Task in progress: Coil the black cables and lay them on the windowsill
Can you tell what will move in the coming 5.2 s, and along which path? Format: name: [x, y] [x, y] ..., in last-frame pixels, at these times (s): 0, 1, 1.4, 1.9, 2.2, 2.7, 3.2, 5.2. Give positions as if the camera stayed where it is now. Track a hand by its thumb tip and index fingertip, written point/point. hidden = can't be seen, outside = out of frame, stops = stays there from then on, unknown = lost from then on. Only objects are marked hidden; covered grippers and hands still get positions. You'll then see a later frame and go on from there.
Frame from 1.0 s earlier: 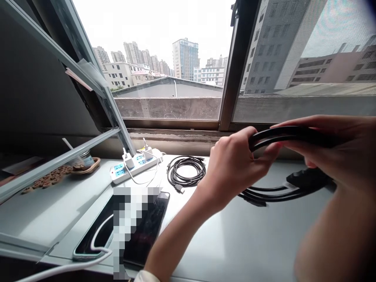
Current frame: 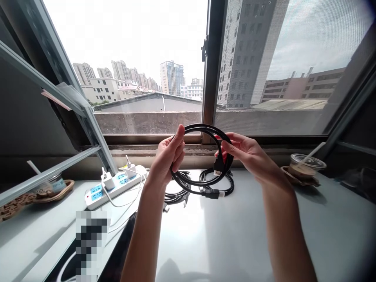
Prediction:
black HDMI cable: [201, 160] [197, 162] [207, 146] [220, 159] [219, 173] [219, 178] [215, 180] [215, 180]
left hand: [188, 127]/[172, 153] [190, 132]/[178, 153] [198, 140]/[192, 144] [206, 163]/[203, 157] [211, 172]/[204, 167] [210, 180]/[206, 179] [205, 166]/[202, 168] [276, 194]/[242, 204]
right hand: [220, 144]/[214, 142] [209, 144]/[203, 127] [226, 135]/[223, 123] [232, 157]/[229, 147] [227, 169]/[229, 167] [227, 173]/[230, 174] [230, 156]/[232, 153] unknown

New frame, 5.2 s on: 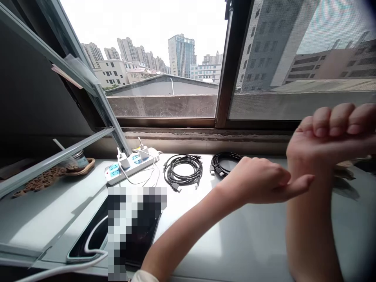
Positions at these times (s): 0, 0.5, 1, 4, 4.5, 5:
black HDMI cable: [183, 170] [183, 170] [183, 170] [202, 170] [232, 140] [251, 132]
left hand: [313, 184]/[266, 191] [220, 167]/[208, 176] [201, 176]/[197, 175] [268, 125]/[272, 165] [214, 111]/[221, 117] [148, 93]/[167, 127]

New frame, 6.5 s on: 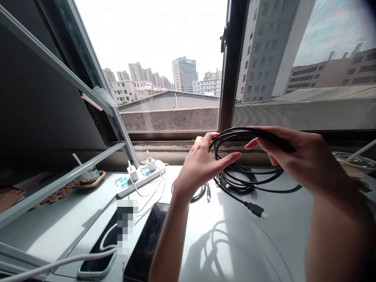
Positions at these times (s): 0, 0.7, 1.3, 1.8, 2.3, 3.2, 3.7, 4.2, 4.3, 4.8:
black HDMI cable: [253, 161] [253, 143] [246, 138] [276, 138] [301, 125] [241, 136] [253, 144] [243, 139] [237, 140] [235, 143]
left hand: [241, 155]/[222, 137] [223, 128]/[223, 131] [204, 123]/[216, 147] [241, 142]/[247, 160] [261, 147]/[272, 158] [215, 129]/[215, 127] [243, 135]/[232, 136] [236, 126]/[231, 129] [228, 124]/[226, 130] [232, 128]/[221, 144]
right hand: [255, 140]/[246, 128] [277, 136]/[282, 108] [261, 135]/[251, 127] [297, 129]/[279, 104] [330, 124]/[334, 101] [247, 139]/[254, 116] [261, 126]/[264, 111] [256, 121]/[255, 116] [251, 123]/[248, 118] [238, 137]/[237, 140]

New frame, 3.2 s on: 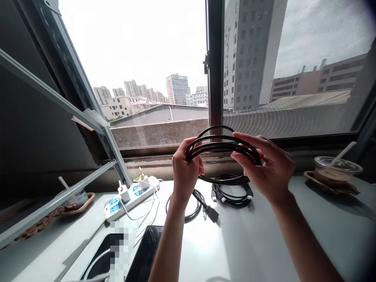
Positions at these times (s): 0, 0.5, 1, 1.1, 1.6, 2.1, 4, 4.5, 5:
black HDMI cable: [223, 155] [236, 161] [228, 156] [222, 157] [221, 160] [211, 167] [235, 187] stops
left hand: [202, 147]/[202, 144] [226, 152]/[218, 153] [218, 145]/[216, 146] [211, 144]/[211, 147] [215, 147]/[207, 162] [196, 140]/[197, 152] [227, 193]/[220, 188] outside outside/[106, 261]
right hand: [230, 157]/[233, 136] [243, 142]/[244, 129] [239, 137]/[239, 131] [234, 139]/[233, 133] [225, 153]/[225, 154] [225, 165]/[214, 164] [242, 180]/[238, 175] [236, 164]/[229, 162] [273, 184]/[266, 180]

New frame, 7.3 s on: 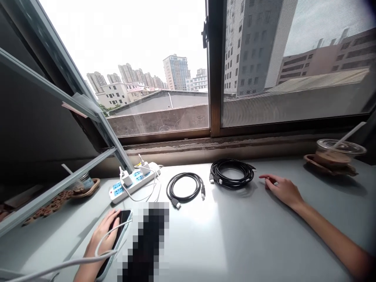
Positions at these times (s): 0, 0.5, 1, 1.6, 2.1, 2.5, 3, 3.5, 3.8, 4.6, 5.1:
thin black USB cable: [185, 188] [185, 188] [185, 188] [185, 188] [185, 188] [185, 188] [186, 184] [192, 169] [195, 170] [195, 176] [196, 182]

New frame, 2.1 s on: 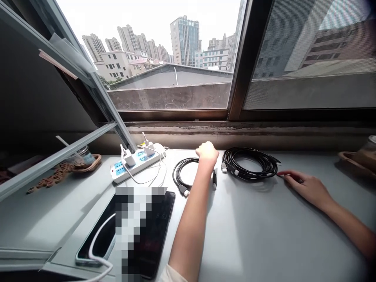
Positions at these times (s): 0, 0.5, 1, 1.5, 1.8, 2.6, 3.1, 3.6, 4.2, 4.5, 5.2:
thin black USB cable: [192, 175] [194, 173] [199, 169] [216, 154] [221, 157] [219, 164] [224, 176] hidden hidden hidden hidden
left hand: [218, 155]/[211, 151] [211, 154]/[207, 157] [212, 157]/[210, 157] [206, 133]/[202, 133] [216, 142]/[213, 141] [210, 147]/[210, 143] [221, 158]/[226, 155] [214, 114]/[211, 105] [227, 106]/[233, 97] [226, 118]/[230, 117] [215, 96]/[202, 99]
right hand: [285, 176]/[278, 175] [283, 177]/[277, 174] [284, 176]/[277, 174] [283, 176]/[277, 174] [284, 177]/[278, 174] [284, 177]/[278, 174] [283, 176]/[278, 174] [286, 174]/[281, 173] [239, 112]/[222, 136] [219, 121]/[213, 133] [372, 62]/[338, 85]

